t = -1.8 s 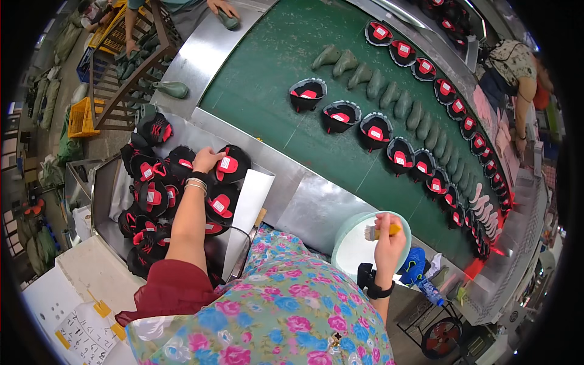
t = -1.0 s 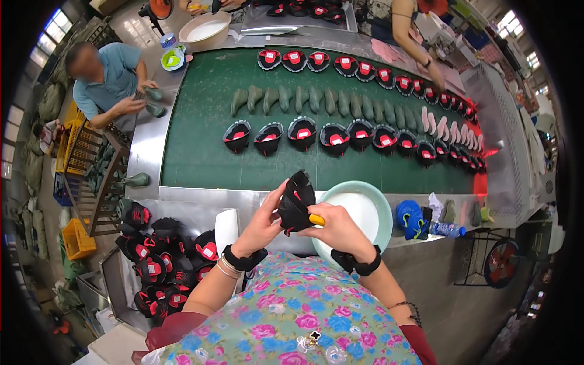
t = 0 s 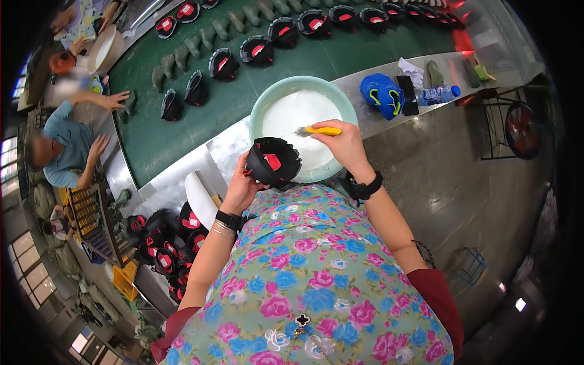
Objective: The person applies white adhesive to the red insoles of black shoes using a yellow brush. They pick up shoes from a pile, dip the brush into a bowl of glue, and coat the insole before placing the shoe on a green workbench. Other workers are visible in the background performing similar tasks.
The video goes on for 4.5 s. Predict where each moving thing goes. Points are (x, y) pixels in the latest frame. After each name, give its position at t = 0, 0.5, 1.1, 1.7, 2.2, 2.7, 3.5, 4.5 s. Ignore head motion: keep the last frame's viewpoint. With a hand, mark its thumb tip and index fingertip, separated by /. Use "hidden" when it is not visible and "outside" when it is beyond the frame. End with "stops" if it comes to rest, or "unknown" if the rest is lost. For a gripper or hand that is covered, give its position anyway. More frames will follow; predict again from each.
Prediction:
yellow-handled glue brush: (318, 131) (320, 138) (312, 125) (275, 131) (247, 122) (224, 110) (213, 133) (195, 153)
black and red shoe upper: (273, 162) (277, 147) (263, 152) (244, 163) (174, 121) (182, 108) stops
black and red shoe upper: (159, 224) (159, 224) (159, 224) (159, 224) (159, 224) (154, 225) (155, 188) (181, 161)
left hand: (255, 166)/(257, 149) (261, 152)/(260, 134) (241, 153)/(254, 149) (213, 166)/(219, 160) (164, 137)/(157, 138) (155, 225)/(144, 225) (150, 200)/(149, 203) (182, 178)/(166, 158)
right hand: (314, 137)/(314, 128) (310, 138)/(322, 139) (305, 129)/(308, 122) (265, 130)/(277, 136) (244, 118)/(249, 119) (213, 96)/(220, 106) (202, 142)/(201, 135) (196, 176)/(191, 162)

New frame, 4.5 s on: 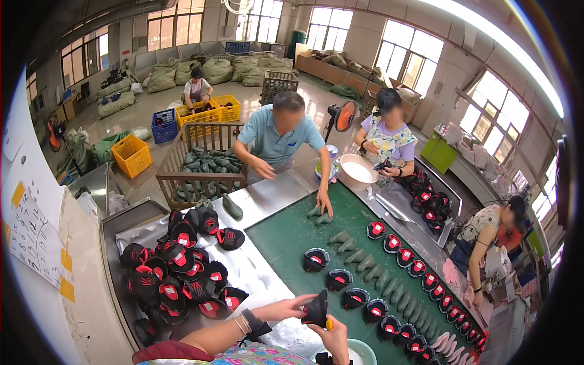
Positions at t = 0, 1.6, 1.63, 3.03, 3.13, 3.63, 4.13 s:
yellow-handled glue brush: (329, 324) (324, 330) (325, 331) (358, 364) (357, 359) outside outside
black and red shoe upper: (316, 309) (311, 319) (311, 319) (302, 362) (301, 358) (316, 364) outside
left hand: (307, 316)/(317, 295) (303, 325)/(316, 306) (304, 325)/(317, 306) (292, 362)/(305, 357) (288, 360)/(305, 351) (302, 358)/(319, 351) (292, 356)/(314, 354)
right hand: (309, 327)/(318, 320) (302, 336)/(310, 327) (304, 337)/(311, 327) (375, 356)/(359, 361) (369, 353)/(356, 357) outside outside

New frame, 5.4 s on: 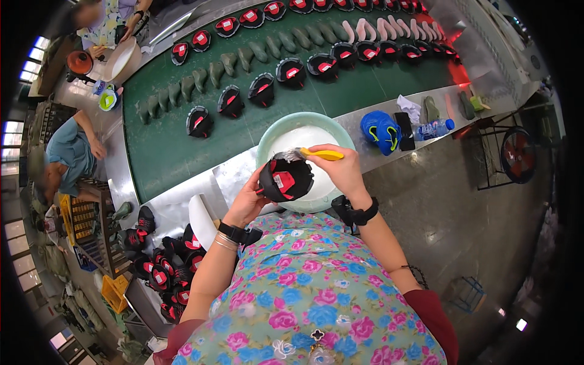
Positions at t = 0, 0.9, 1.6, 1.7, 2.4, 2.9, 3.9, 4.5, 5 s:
yellow-handled glue brush: (314, 155) (302, 155) (263, 169) (262, 166) (252, 153) (208, 156) (220, 183) (245, 157) (286, 163)
black and red shoe upper: (286, 178) (253, 174) (211, 170) (206, 166) (196, 115) stops
black and red shoe upper: (145, 220) (145, 220) (145, 220) (145, 220) (145, 221) (159, 182) (191, 194) (218, 221) (226, 257)
left hand: (270, 186)/(270, 163) (231, 186)/(238, 175) (199, 185)/(197, 174) (193, 182)/(189, 169) (158, 199)/(144, 199) (155, 187)/(159, 185) (201, 205)/(184, 168) (224, 226)/(214, 198) (232, 264)/(231, 235)
right hand: (310, 157)/(312, 152) (297, 154)/(303, 152) (258, 167)/(264, 166) (258, 165)/(263, 164) (243, 136)/(250, 149) (197, 167)/(199, 161) (213, 208)/(213, 201) (222, 164)/(236, 166) (283, 160)/(285, 162)

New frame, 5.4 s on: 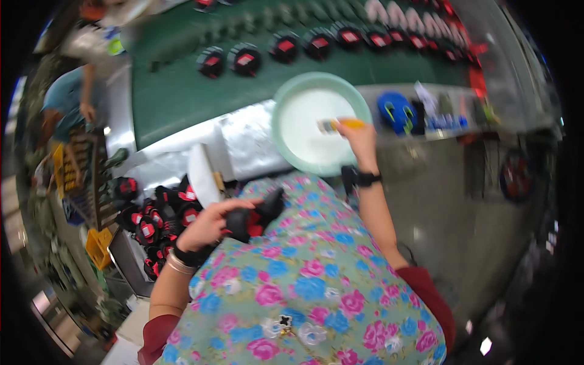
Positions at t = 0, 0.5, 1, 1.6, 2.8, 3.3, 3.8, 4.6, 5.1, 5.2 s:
yellow-handled glue brush: (341, 125) (333, 126) (353, 118) (368, 136) (332, 100) (309, 97) (259, 94) (273, 126) (357, 118) (353, 128)
black and red shoe upper: (254, 217) (277, 149) (319, 136) (319, 116) (203, 101) (208, 64) stops
black and red shoe upper: hidden hidden hidden hidden hidden (168, 200) (161, 170) (234, 115) (265, 183) (269, 176)
left hand: (246, 227)/(257, 203) (257, 164)/(258, 139) (299, 142)/(302, 121) (302, 127)/(301, 102) (201, 116)/(195, 108) (206, 119)/(196, 112) (174, 172)/(167, 170) (243, 144)/(241, 105) (248, 184)/(267, 170) (247, 190)/(261, 161)
right hand: (338, 124)/(341, 122) (329, 128)/(332, 125) (348, 123)/(349, 113) (361, 128)/(364, 136) (329, 93)/(334, 101) (305, 83)/(314, 92) (242, 84)/(249, 93) (263, 156)/(256, 131) (353, 104)/(357, 115) (349, 123)/(353, 127)

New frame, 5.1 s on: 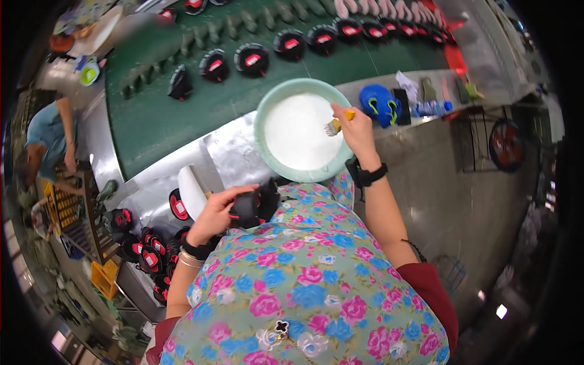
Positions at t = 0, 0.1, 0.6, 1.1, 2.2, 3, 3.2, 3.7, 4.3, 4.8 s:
yellow-handled glue brush: (339, 122) (335, 131) (328, 133) (330, 144) (318, 141) (269, 115) (243, 118) (204, 140) (259, 179) (320, 138)
black and red shoe upper: (255, 204) (258, 197) (276, 158) (288, 140) (238, 145) (171, 94) stops
black and red shoe upper: (179, 204) (179, 204) (179, 204) (179, 204) (179, 204) (179, 204) (180, 206) (136, 172) (208, 173) (257, 198)
left hand: (239, 205)/(255, 189) (239, 212)/(248, 181) (258, 169)/(259, 146) (270, 153)/(269, 126) (220, 149)/(228, 145) (173, 210)/(165, 214) (185, 207)/(184, 214) (152, 177)/(135, 183) (228, 191)/(223, 141) (243, 206)/(251, 186)
right hand: (332, 109)/(338, 119) (331, 127)/(335, 130) (326, 137)/(327, 127) (325, 140)/(333, 143) (313, 134)/(318, 138) (260, 93)/(262, 104) (228, 107)/(236, 117) (191, 150)/(193, 142) (242, 198)/(240, 183) (312, 132)/(316, 132)

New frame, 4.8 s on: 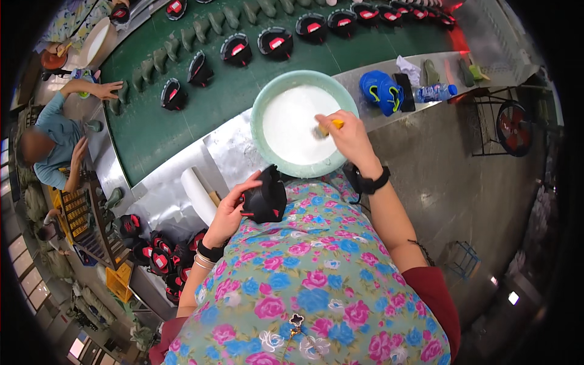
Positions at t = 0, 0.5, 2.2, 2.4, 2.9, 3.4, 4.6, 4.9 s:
yellow-handled glue brush: (328, 128) (321, 129) (311, 141) (303, 123) (285, 113) (248, 116) (245, 174) (263, 186)
black and red shoe upper: (265, 196) (266, 166) (249, 158) (178, 136) (170, 96) stops
black and red shoe upper: hidden hidden hidden hidden (160, 241) (163, 241) (209, 151) (240, 164)
left hand: (251, 203)/(258, 182) (250, 176)/(248, 153) (227, 152)/(236, 145) (182, 149)/(174, 142) (178, 149)/(171, 147) (173, 231)/(163, 241) (218, 182)/(197, 147) (236, 189)/(225, 154)
right hand: (319, 123)/(322, 122) (319, 132)/(321, 126) (304, 128)/(311, 130) (302, 117)/(308, 121) (282, 100)/(290, 105) (230, 99)/(246, 112) (245, 175)/(221, 167) (262, 190)/(249, 175)

